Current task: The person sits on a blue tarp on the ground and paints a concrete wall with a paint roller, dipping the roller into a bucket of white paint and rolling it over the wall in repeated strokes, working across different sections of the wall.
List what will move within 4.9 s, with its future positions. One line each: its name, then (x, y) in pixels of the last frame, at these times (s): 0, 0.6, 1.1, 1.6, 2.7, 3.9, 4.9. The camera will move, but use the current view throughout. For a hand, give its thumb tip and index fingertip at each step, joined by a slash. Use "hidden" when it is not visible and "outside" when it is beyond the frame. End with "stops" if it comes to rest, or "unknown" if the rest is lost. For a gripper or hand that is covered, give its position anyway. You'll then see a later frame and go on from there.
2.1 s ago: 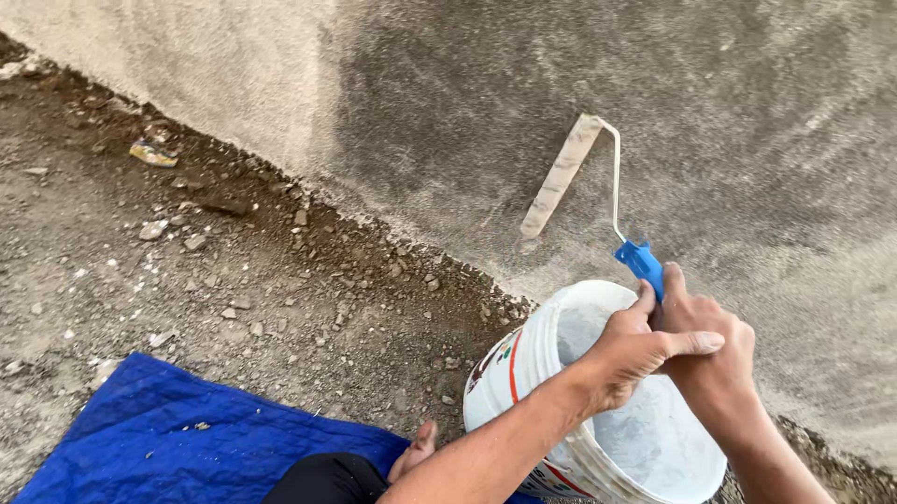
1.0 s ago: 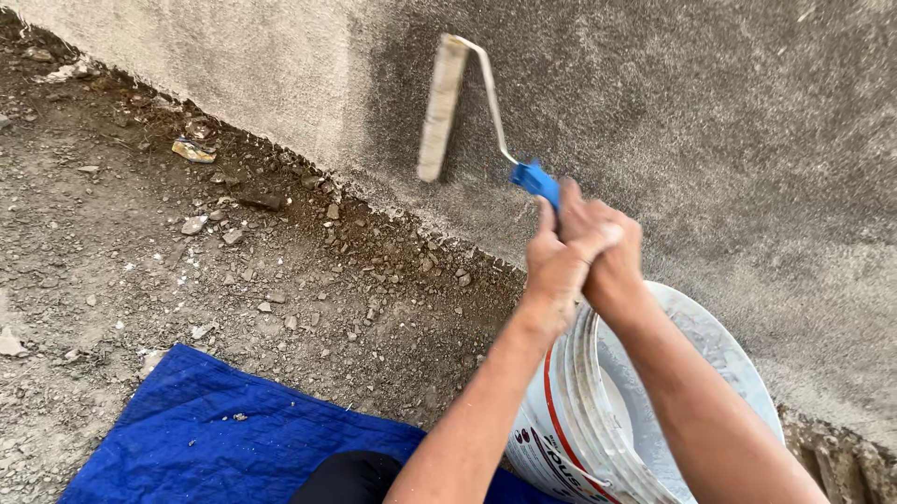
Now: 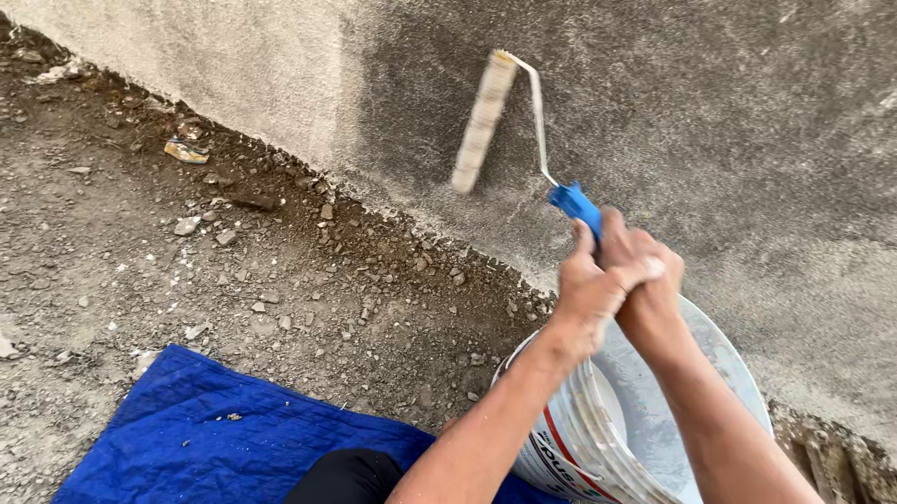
paint roller with blue handle: (541, 144) (495, 124) (577, 161) (453, 116) (489, 148) (651, 171) (549, 114)
left hand: (656, 265)/(585, 217) (609, 230)/(560, 190) (695, 288)/(630, 238) (559, 209)/(515, 176) (606, 236)/(559, 202) (754, 349)/(653, 265) (647, 244)/(613, 208)
right hand: (597, 241)/(612, 230) (558, 211)/(571, 209) (625, 253)/(652, 251) (510, 197)/(528, 195) (555, 228)/(569, 222) (672, 274)/(702, 268) (590, 221)/(616, 224)

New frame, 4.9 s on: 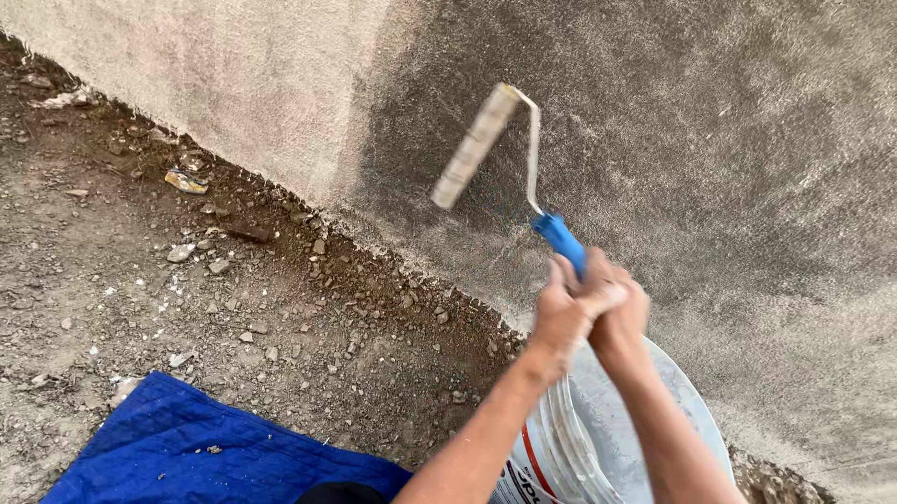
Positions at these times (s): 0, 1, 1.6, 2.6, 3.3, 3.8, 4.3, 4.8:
paint roller with blue handle: (533, 175) (440, 140) (673, 290) (825, 320) (780, 324) (769, 347) (736, 362) (892, 306)
left hand: (617, 291)/(587, 258) (522, 221)/(482, 209) (744, 458)/(728, 411) (771, 414)/(735, 402) (732, 372)/(704, 376) (722, 386)/(706, 402) (691, 400)/(682, 416) (827, 369)/(783, 366)
right hand: (567, 269)/(589, 273) (481, 216)/(506, 219) (690, 383)/(706, 399) (828, 458)/(796, 415) (749, 412)/(756, 386) (750, 441)/(732, 414) (725, 448)/(705, 427) (830, 418)/(826, 375)

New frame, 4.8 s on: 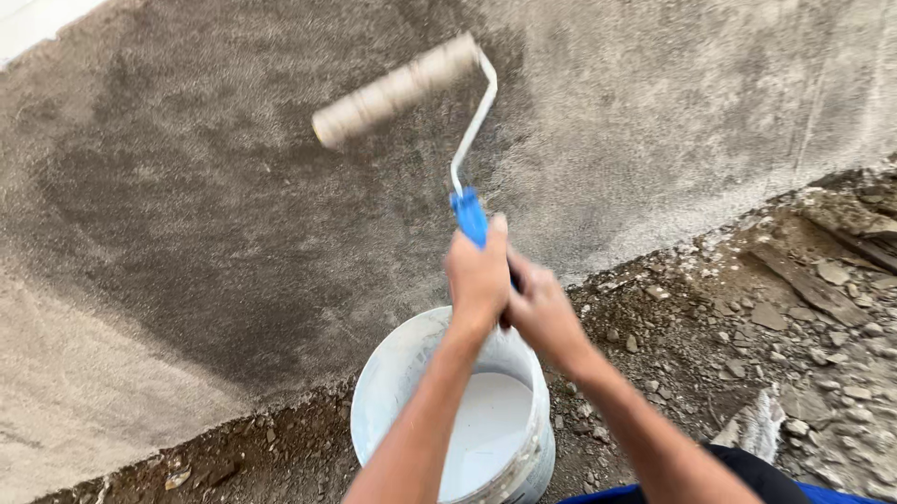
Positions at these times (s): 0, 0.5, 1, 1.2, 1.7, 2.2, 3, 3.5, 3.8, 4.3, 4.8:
paint roller with blue handle: (464, 146) (500, 179) (511, 212) (483, 153) (446, 56) (509, 203) (517, 218) (514, 212) (509, 199) (483, 140) (411, 15)
left hand: (499, 220)/(491, 239) (526, 236)/(526, 268) (536, 266)/(530, 290) (514, 215)/(510, 244) (475, 117)/(486, 157) (531, 253)/(529, 285) (548, 283)/(537, 300) (542, 276)/(534, 292) (540, 263)/(531, 284) (516, 204)/(514, 227) (453, 95)/(449, 129)
right hand: (491, 279)/(477, 242) (523, 285)/(512, 283) (530, 311)/(522, 285) (512, 272)/(507, 236) (479, 182)/(470, 175) (531, 305)/(526, 290) (537, 319)/(533, 299) (537, 312)/(531, 290) (532, 303)/(528, 282) (527, 296)/(542, 248) (515, 300)/(527, 252)

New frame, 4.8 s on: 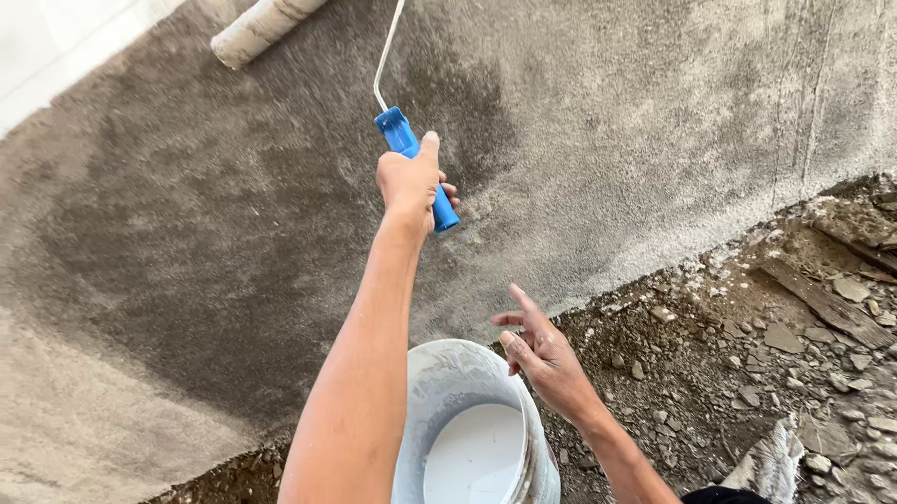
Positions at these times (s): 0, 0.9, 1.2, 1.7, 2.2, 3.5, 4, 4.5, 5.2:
paint roller with blue handle: (384, 59) (486, 243) (491, 249) (500, 256) (516, 265) (547, 287) (558, 301) (550, 296) (529, 267)
left hand: (432, 132)/(430, 165) (517, 299)/(512, 327) (525, 296)/(518, 328) (535, 313)/(529, 349) (556, 352)/(553, 359) (418, 485)/(389, 458) (422, 487)/(389, 460) (426, 482)/(393, 457) (429, 479)/(399, 455)
right hand: (505, 337)/(517, 285) (513, 348)/(514, 330) (511, 358)/(509, 348) (520, 355)/(526, 342) (540, 355)/(542, 344) (574, 386)/(585, 383) (572, 382)/(583, 396) (570, 377)/(578, 389) (562, 352)/(570, 358)

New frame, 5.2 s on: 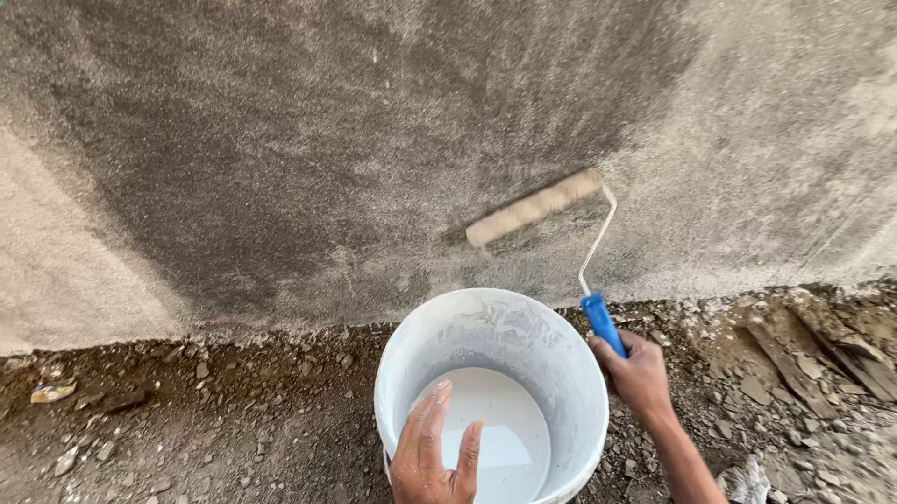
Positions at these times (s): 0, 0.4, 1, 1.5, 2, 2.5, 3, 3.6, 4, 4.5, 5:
paint roller with blue handle: (591, 253) (569, 189) (404, 86) (218, 3) outside (221, 5) (507, 89) (408, 123) (246, 135) (128, 156) (299, 185)
left hand: (472, 426)/(445, 392) (480, 425)/(449, 390) (491, 412)/(458, 379) (497, 404)/(466, 375) (503, 399)/(472, 368) (495, 400)/(463, 366) (492, 401)/(459, 368) (490, 405)/(455, 366) (491, 400)/(460, 368) (500, 401)/(462, 371) (486, 400)/(438, 345)
right hand: (597, 344)/(595, 351) (589, 288)/(600, 291) (441, 196)/(473, 207) (299, 119)/(342, 121) (181, 71)/(232, 62) (332, 110)/(373, 109) (574, 171)/(615, 157) (477, 200)/(514, 186) (329, 201)/(363, 179) (223, 211)/(255, 185) (379, 238)/(404, 216)

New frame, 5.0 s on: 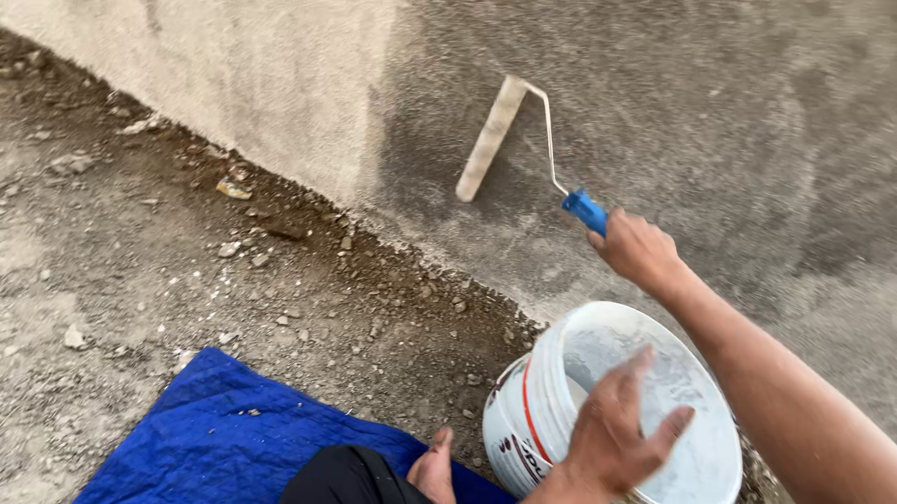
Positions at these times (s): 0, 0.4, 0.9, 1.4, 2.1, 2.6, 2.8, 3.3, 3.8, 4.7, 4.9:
paint roller with blue handle: (551, 155) (570, 181) (430, 144) (439, 172) (509, 201) (454, 188) (493, 192) (543, 196) (436, 174) (526, 192) (480, 180)
left hand: (685, 414)/(642, 348) (645, 310)/(603, 281) (500, 214)/(471, 204) (513, 231)/(482, 221) (597, 270)/(561, 244) (536, 242)/(510, 225) (582, 262)/(554, 235) (631, 293)/(593, 254) (518, 240)/(479, 224) (609, 284)/(572, 251) (562, 258)/(527, 230)
right hand: (590, 234)/(616, 229) (599, 257)/(632, 256) (465, 209)/(495, 203) (489, 239)/(503, 233) (561, 276)/(568, 268) (508, 241)/(519, 244) (544, 256)/(565, 260) (594, 277)/(612, 275) (486, 236)/(500, 231) (577, 271)/(595, 269) (534, 248)/(549, 245)

